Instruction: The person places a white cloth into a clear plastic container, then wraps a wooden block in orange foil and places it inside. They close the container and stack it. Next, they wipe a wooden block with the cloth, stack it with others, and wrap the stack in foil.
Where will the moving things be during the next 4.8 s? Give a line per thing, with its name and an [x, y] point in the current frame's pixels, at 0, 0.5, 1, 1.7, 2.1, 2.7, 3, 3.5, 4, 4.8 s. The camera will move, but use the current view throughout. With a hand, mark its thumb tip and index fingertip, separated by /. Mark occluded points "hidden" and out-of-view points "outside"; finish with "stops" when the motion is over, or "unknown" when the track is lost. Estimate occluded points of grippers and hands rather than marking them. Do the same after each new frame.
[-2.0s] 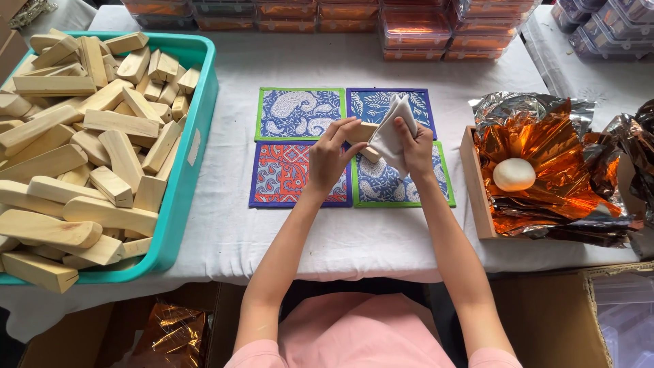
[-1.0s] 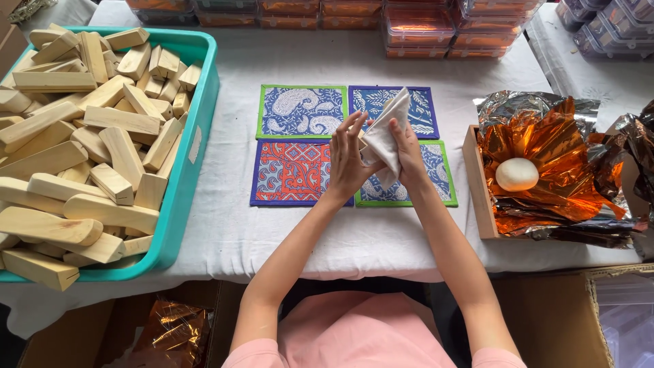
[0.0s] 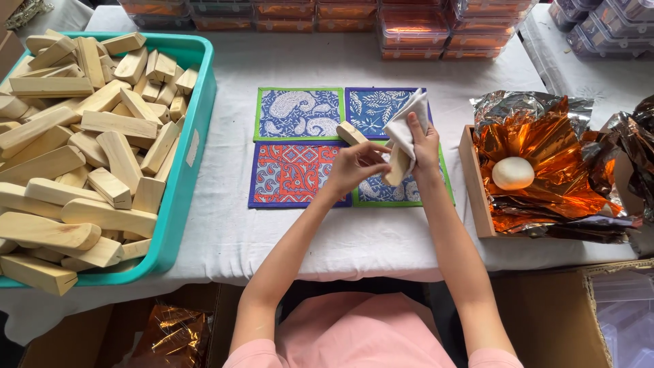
white cloth: [407, 125] [418, 125] [380, 143] [396, 123] [444, 98] [433, 123] stops
pale wooden block: [399, 164] [406, 161] [370, 116] [362, 134] [336, 124] [338, 125] [339, 130] [341, 128] [341, 129] [355, 134]
pale wooden block: [355, 137] [355, 137] [355, 137] [355, 137] [355, 137] [355, 137] [358, 140] [393, 117] [389, 117] [382, 132]
left hand: [388, 168]/[389, 151] [402, 190]/[405, 165] [386, 158]/[343, 106] [369, 146]/[356, 112] [346, 124]/[332, 108] [350, 127]/[334, 113] [345, 123]/[333, 111] [335, 121]/[336, 116] [336, 121]/[336, 116] [362, 141]/[352, 123]
right hand: [413, 114]/[406, 116] [424, 113]/[412, 119] [384, 122]/[368, 129] [405, 116]/[405, 114] [427, 115]/[438, 99] [373, 134]/[382, 114] [364, 147]/[364, 125] [397, 120]/[389, 114] [405, 115]/[384, 112] [373, 133]/[388, 116]

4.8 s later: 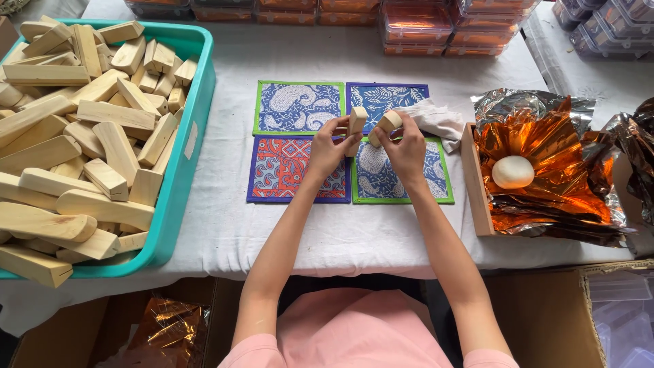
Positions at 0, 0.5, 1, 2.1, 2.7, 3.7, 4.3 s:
pale wooden block: [356, 130] [353, 127] [350, 122] [379, 149] [368, 144] [367, 139] [368, 139]
pale wooden block: [384, 128] [381, 131] [379, 124] [380, 157] [369, 152] stops
left hand: [363, 137]/[353, 118] [360, 135]/[351, 115] [359, 134]/[348, 118] [372, 162]/[379, 126] [356, 161]/[354, 134] [350, 156]/[353, 123] [343, 153]/[353, 128]
right hand: [374, 129]/[389, 112] [370, 134]/[383, 117] [377, 131]/[377, 119] [428, 110]/[450, 103] [380, 152]/[378, 134] stops

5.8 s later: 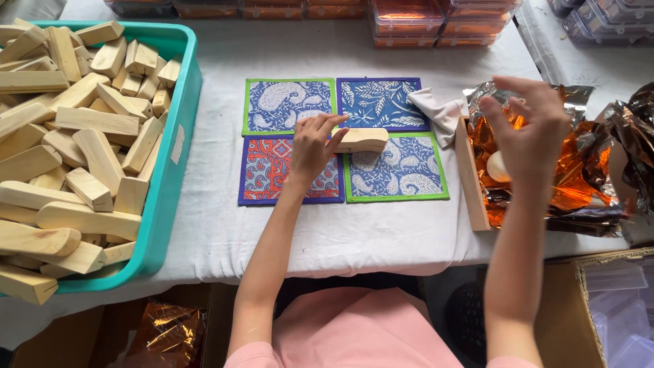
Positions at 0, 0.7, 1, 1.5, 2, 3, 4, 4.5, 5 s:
pale wooden block: [362, 136] [362, 136] [362, 136] [362, 136] [362, 136] [407, 108] [383, 128] [380, 131] [376, 140]
pale wooden block: [362, 146] [362, 146] [362, 146] [362, 146] [362, 146] [398, 116] [375, 137] [368, 141] [371, 150]
orange and silver foil sheet: [501, 141] [547, 126] [549, 126] [524, 94] [329, 36] [343, 127] [324, 123] [354, 123] [379, 153]
white egg-shaped weight: [503, 167] [521, 166] [524, 168] [530, 172] [528, 173] stops
left hand: [348, 131]/[345, 116] [513, 124]/[512, 107] [515, 132]/[511, 121] [490, 47]/[477, 53] [341, 85]/[331, 72] [373, 163]/[369, 149] [346, 146]/[344, 139] [366, 166]/[363, 153] [360, 172]/[349, 129]
right hand: [483, 95]/[496, 78] [506, 175]/[526, 144] [508, 180]/[531, 140] [515, 186]/[538, 149] [472, 150]/[493, 122] [405, 128]/[418, 101] [380, 147]/[383, 123] [380, 151]/[377, 128] [376, 159]/[373, 136]

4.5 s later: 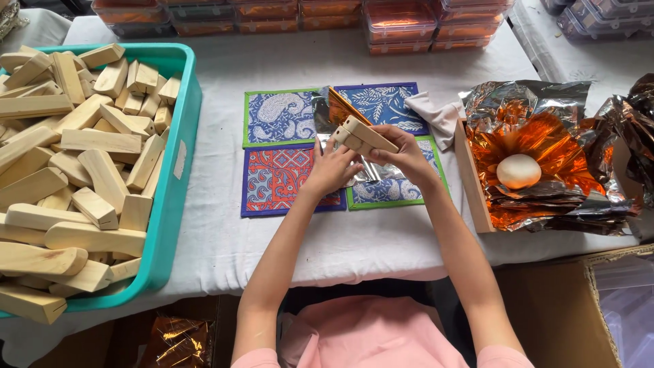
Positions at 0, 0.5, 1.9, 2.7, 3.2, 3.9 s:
pale wooden block: [371, 134] [368, 143] [380, 140] [383, 136] [381, 133] [388, 124]
pale wooden block: [360, 144] [363, 154] [377, 151] [379, 147] [375, 145] [379, 135]
orange and silver foil sheet: [345, 128] [371, 156] [385, 138] [379, 144] [390, 147] [389, 154]
left hand: [361, 169]/[358, 157] [355, 176]/[342, 133] [358, 158]/[346, 148] [352, 157]/[345, 130] [346, 143]/[338, 118] [370, 145]/[363, 151]
right hand: [371, 154]/[368, 131] [369, 161]/[365, 140] [382, 162]/[383, 138] [381, 157]/[386, 133] [379, 156]/[382, 132] [387, 146]/[386, 125]

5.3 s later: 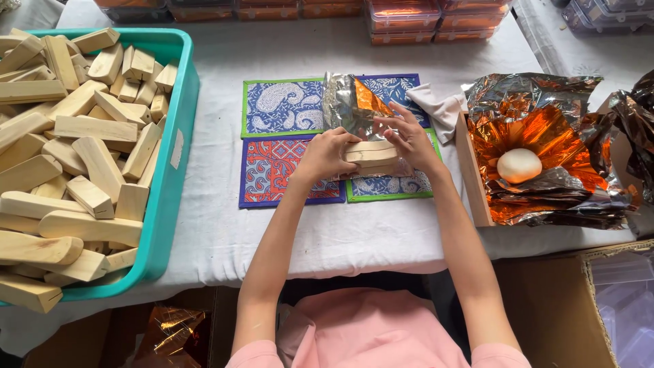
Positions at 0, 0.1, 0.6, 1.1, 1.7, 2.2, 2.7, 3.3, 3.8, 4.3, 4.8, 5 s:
pale wooden block: [372, 156] [372, 157] [371, 156] [370, 156] [377, 150] [379, 148] [371, 147] [369, 147] [371, 142] stops
left hand: [354, 168]/[358, 142] [355, 168]/[359, 141] [355, 168]/[358, 141] [369, 169]/[353, 150] [369, 175]/[366, 170] [373, 164]/[364, 155] [362, 159]/[355, 141] [356, 164]/[358, 140] [355, 152]/[358, 139] stops
right hand: [383, 133]/[376, 118] [381, 134]/[374, 123] [385, 127]/[392, 115] [380, 170]/[372, 133] [380, 164]/[375, 134] [380, 163]/[374, 134] [379, 156]/[376, 133] [380, 154]/[376, 133] [382, 149]/[380, 135] [391, 127]/[380, 130] [393, 125]/[384, 122] [392, 124]/[394, 106]

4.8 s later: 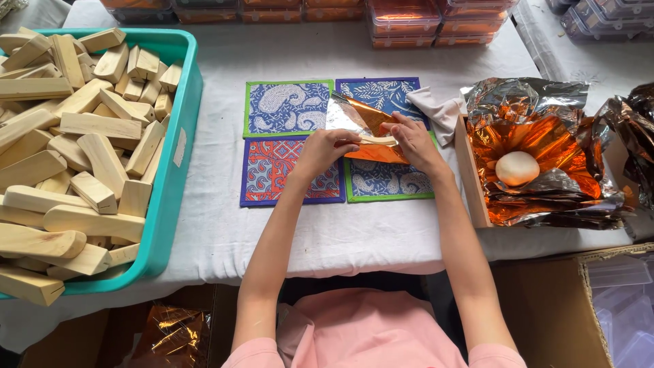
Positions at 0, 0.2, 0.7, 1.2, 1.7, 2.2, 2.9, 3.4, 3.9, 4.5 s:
left hand: [356, 149]/[359, 140] [356, 150]/[358, 139] [357, 148]/[358, 139] [353, 140]/[347, 137] [348, 138]/[343, 139] [365, 156]/[361, 140] [354, 158]/[357, 131] [357, 159]/[349, 130] [343, 153]/[333, 125] [360, 161]/[359, 139]
right hand: [394, 126]/[384, 123] [393, 125]/[394, 107] [388, 132]/[385, 129] [380, 156]/[384, 139] [379, 151]/[381, 142] [380, 141]/[381, 132] [378, 160]/[373, 133] [376, 159]/[373, 133] [383, 163]/[381, 134] [381, 162]/[380, 135]

